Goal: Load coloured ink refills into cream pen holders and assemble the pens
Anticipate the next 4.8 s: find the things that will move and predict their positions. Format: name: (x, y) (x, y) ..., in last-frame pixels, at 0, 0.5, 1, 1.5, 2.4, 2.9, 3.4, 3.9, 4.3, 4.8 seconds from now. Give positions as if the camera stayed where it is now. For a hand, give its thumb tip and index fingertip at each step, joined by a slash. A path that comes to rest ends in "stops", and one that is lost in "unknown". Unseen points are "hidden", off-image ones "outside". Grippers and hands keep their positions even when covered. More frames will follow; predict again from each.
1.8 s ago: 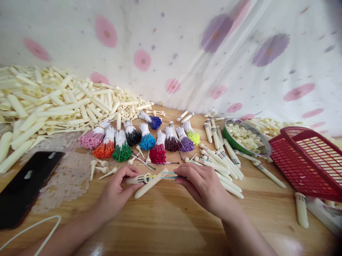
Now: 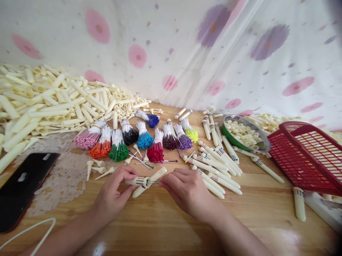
cream pen barrel with coloured refills: (136, 181) (139, 181) (134, 180) (130, 184) (116, 165) (110, 163) (125, 174) (127, 177) stops
blue tweezers: (157, 183) (157, 184) (165, 167) hidden hidden hidden hidden (178, 179) stops
cream pen cap with stem: (128, 161) (128, 161) (128, 161) (128, 161) hidden hidden (147, 159) (138, 166) (135, 169) (140, 172)
left hand: (134, 181)/(133, 181) (132, 180)/(138, 183) (129, 179)/(131, 178) (131, 181)/(128, 181) (119, 168)/(112, 164) (116, 165)/(109, 162) (128, 178)/(126, 174) (129, 179)/(128, 177) stops
right hand: (161, 182)/(165, 187) (164, 185)/(165, 191) (171, 172)/(171, 171) (162, 186)/(153, 178) (145, 162)/(139, 159) (126, 164)/(127, 164) (150, 163)/(151, 153) (140, 172)/(140, 161) (141, 165)/(140, 170) (142, 165)/(146, 176)

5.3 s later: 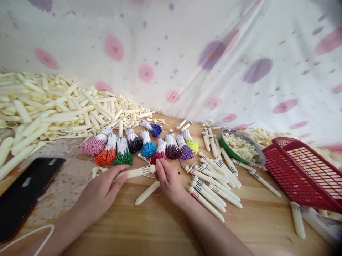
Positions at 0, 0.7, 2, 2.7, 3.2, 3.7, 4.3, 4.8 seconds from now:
cream pen barrel with coloured refills: (136, 173) (140, 176) (141, 178) (144, 180) (146, 183) (148, 185) (149, 186) (146, 183)
cream pen cap with stem: (153, 169) (154, 169) (159, 167) (156, 164) (155, 164) (160, 165) (161, 167) (155, 161)
left hand: (128, 175)/(130, 173) (133, 181)/(135, 185) (129, 184)/(131, 185) (142, 188)/(139, 194) (146, 192)/(142, 199) (148, 193)/(142, 199) (148, 196)/(143, 201) (144, 187)/(146, 196)
right hand: (156, 162)/(157, 174) (156, 163)/(159, 174) (160, 158)/(163, 173) (152, 164)/(145, 161) (148, 171)/(147, 159) (155, 166)/(149, 159) (162, 157)/(149, 158) (156, 161)/(145, 158)

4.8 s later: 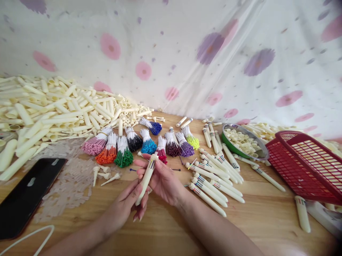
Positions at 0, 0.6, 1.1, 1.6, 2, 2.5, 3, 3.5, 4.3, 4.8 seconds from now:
cream pen barrel with coloured refills: (146, 180) (150, 185) (152, 188) (153, 186) (151, 185) (159, 180) (180, 167) (193, 160) stops
cream slotted pen barrel: (151, 187) (151, 187) (151, 187) (151, 187) (151, 187) (151, 187) (151, 187) (151, 187) (102, 171) (88, 190)
cream pen cap with stem: (154, 158) (160, 162) (162, 166) (163, 167) (162, 167) (167, 157) (186, 153) (197, 151) stops
left hand: (144, 184)/(146, 193) (147, 189)/(152, 197) (150, 193)/(156, 196) (148, 192)/(152, 204) (146, 190)/(147, 206) (149, 192)/(159, 197) (114, 161)/(113, 155) (140, 189)/(141, 186) (113, 161)/(117, 162) (108, 155)/(108, 172)
right hand: (155, 158)/(144, 156) (165, 153)/(147, 153) (161, 156)/(151, 159) (161, 158)/(153, 160) (161, 158)/(154, 158) (164, 156)/(157, 157) (196, 151)/(196, 147) (165, 177)/(159, 177) (149, 166)/(158, 177) (122, 151)/(130, 158)

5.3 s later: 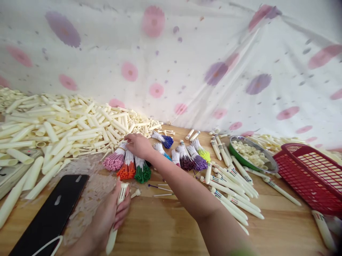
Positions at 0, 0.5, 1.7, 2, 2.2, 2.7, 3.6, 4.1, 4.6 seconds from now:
cream slotted pen barrel: (117, 217) (115, 211) (120, 211) (112, 205) (106, 201) (101, 196) (110, 201) (103, 190) (109, 190)
bundle of pink refills: (116, 159) (116, 159) (116, 159) (116, 159) (114, 165) (117, 167) (122, 162) (117, 160) (117, 159)
left hand: (131, 180)/(128, 196) (123, 179)/(125, 197) (124, 182)/(133, 198) unknown
right hand: (127, 145)/(124, 141) (112, 154)/(107, 156) (136, 139)/(132, 136) (115, 159)/(113, 160) (119, 159)/(115, 160) (122, 161)/(116, 163) (122, 179)/(124, 178) (114, 177)/(114, 173) (144, 176)/(138, 179)

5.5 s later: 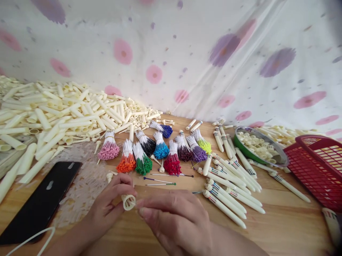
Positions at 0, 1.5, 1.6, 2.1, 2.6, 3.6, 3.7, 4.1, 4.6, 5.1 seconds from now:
cream slotted pen barrel: (127, 199) (128, 185) (129, 185) (129, 188) (129, 190) (129, 200) (132, 201) (136, 200) (135, 202) (135, 204)
blue tweezers: (197, 192) (197, 192) (197, 192) (197, 192) (189, 190) (169, 187) (164, 193) (146, 194) (143, 196) (143, 198)
single pink refill: (135, 206) (138, 181) (140, 182) (139, 182) (139, 187) (131, 204) (135, 205) hidden hidden hidden
left hand: (129, 199)/(136, 197) (133, 187)/(136, 174) (134, 188)/(135, 176) (136, 190)/(137, 183) (133, 193)/(137, 184) (134, 201)/(131, 200) (134, 204)/(136, 199) (134, 204)/(147, 190) (135, 207)/(147, 194) (135, 209)/(144, 209)
right hand: (151, 222)/(136, 220) (138, 180)/(142, 184) (139, 179)/(144, 184) (138, 179)/(140, 184) (146, 182)/(142, 186) (178, 185)/(173, 185) (173, 191)/(166, 188) (159, 193)/(151, 191) (153, 195)/(153, 198) (153, 200)/(156, 201)

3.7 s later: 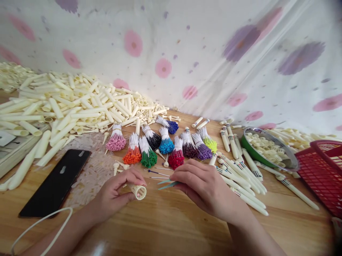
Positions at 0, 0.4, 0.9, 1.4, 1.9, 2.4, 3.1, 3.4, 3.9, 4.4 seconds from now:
cream slotted pen barrel: (137, 190) (141, 190) (140, 191) (140, 192) (139, 194) (141, 188) (136, 184) (136, 183) (134, 186) (123, 171)
blue tweezers: (169, 184) (153, 184) (150, 185) (149, 187) (149, 186) (150, 182) (148, 182) (147, 184) (142, 188) (163, 176)
left hand: (139, 193)/(141, 188) (139, 193)/(151, 181) (141, 195)/(152, 185) (141, 197)/(149, 198) (139, 198)/(148, 205) (141, 195)/(149, 181) (139, 189)/(144, 176) (139, 187)/(144, 176) (135, 188)/(142, 183) (129, 174)/(127, 164)
right hand: (178, 184)/(171, 180) (164, 184)/(156, 182) (159, 185)/(158, 189) (158, 190)/(161, 191) (158, 187)/(159, 186) (159, 181)/(162, 186) (158, 182)/(158, 185) (156, 183)/(160, 187) (152, 191)/(154, 192) (167, 175)/(164, 174)

